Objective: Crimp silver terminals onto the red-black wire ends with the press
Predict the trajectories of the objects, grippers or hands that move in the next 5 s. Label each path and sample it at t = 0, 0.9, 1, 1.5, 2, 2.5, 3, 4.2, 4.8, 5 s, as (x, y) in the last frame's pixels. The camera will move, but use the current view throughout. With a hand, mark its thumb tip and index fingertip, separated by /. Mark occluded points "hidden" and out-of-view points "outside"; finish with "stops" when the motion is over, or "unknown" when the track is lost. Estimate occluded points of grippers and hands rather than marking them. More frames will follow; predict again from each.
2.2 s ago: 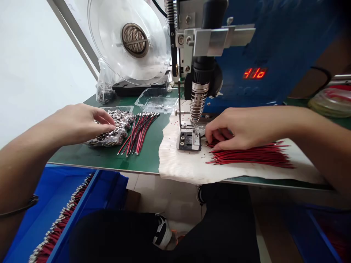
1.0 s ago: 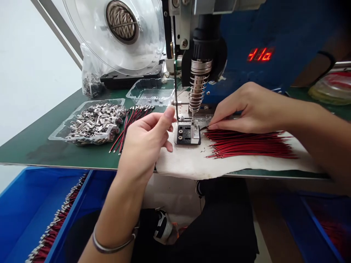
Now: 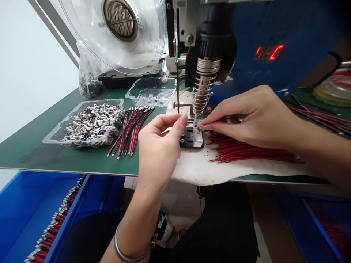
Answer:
left hand: (192, 113)/(185, 120) (195, 120)/(194, 123) (195, 119)/(194, 124) (196, 121)/(190, 125) (195, 123)/(192, 125) (195, 122)/(191, 125) (193, 119)/(191, 124) (194, 122)/(191, 124) (193, 120)/(190, 124) (194, 119)/(191, 124)

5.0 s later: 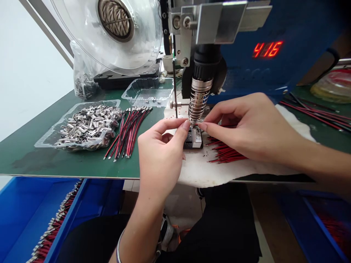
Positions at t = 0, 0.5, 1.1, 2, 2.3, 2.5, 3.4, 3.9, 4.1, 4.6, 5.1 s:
left hand: (192, 118)/(189, 124) (192, 119)/(191, 125) (192, 121)/(189, 124) (190, 121)/(190, 129) (192, 121)/(190, 129) (193, 122)/(190, 129) (180, 113)/(179, 138) (176, 114)/(180, 138) stops

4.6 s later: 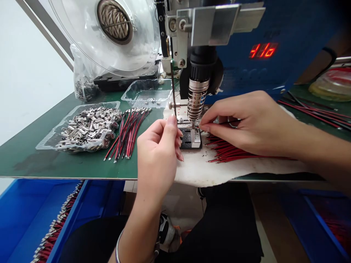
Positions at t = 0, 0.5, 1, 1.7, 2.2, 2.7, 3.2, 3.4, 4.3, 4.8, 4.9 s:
silver terminal: (193, 126) (193, 126) (193, 126) (201, 128) (137, 108) (127, 90) hidden hidden hidden hidden hidden
red-black wire: (231, 124) (231, 124) (230, 126) (243, 140) (186, 143) (126, 116) hidden hidden hidden hidden hidden
red-black wire: hidden hidden hidden hidden hidden hidden (236, 129) (235, 129) (234, 122) (232, 121) (230, 124)
left hand: (175, 117)/(179, 139) (175, 117)/(180, 139) (174, 116)/(180, 139) (194, 135)/(200, 158) (190, 137)/(200, 150) (122, 121)/(120, 129) (132, 128)/(124, 137) (129, 124)/(119, 136) (96, 126)/(94, 128) (108, 116)/(92, 129) (108, 117)/(90, 129)
right hand: (204, 125)/(202, 134) (203, 125)/(201, 133) (204, 125)/(204, 136) (222, 128)/(199, 132) (219, 130)/(222, 140) (217, 141)/(220, 145) (214, 139)/(218, 144) (213, 139)/(214, 143) (211, 124)/(203, 130) (202, 126)/(201, 131) (201, 126)/(199, 132)

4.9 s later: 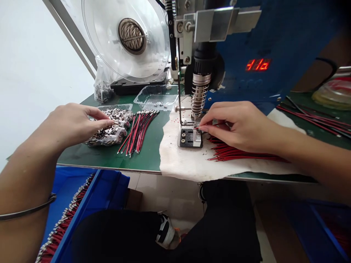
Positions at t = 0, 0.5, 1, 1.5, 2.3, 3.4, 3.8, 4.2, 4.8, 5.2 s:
silver terminal: hidden (105, 111) (178, 111) (185, 119) (193, 124) stops
left hand: (123, 116)/(107, 126) (106, 112)/(104, 114) (178, 113)/(177, 112) (184, 119)/(188, 116) (197, 124)/(194, 125) (196, 124)/(192, 126) stops
right hand: (202, 127)/(200, 132) (201, 126)/(200, 131) (201, 126)/(201, 131) (201, 126)/(202, 131) (203, 126)/(205, 131) (201, 125)/(204, 130) (198, 128)/(204, 132) (197, 129)/(203, 132) stops

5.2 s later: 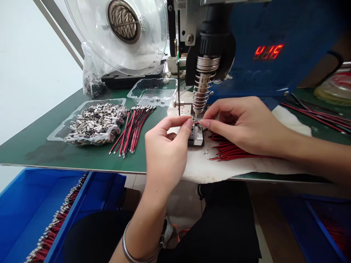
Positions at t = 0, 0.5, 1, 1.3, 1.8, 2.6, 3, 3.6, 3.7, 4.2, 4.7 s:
right hand: (196, 126)/(204, 129) (200, 124)/(205, 128) (200, 123)/(205, 129) (199, 123)/(205, 129) (189, 125)/(206, 129) (187, 124)/(205, 130) (190, 122)/(202, 128) (195, 123)/(202, 128) (192, 124)/(203, 129) (189, 126)/(203, 131) (193, 126)/(203, 130)

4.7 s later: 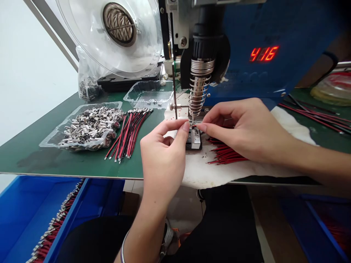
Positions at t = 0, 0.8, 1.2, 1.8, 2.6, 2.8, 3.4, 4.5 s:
right hand: (190, 129)/(200, 133) (191, 129)/(201, 133) (190, 129)/(201, 133) (185, 130)/(201, 134) (187, 130)/(201, 134) (188, 129)/(201, 133) (200, 127)/(200, 134) (204, 126)/(201, 133)

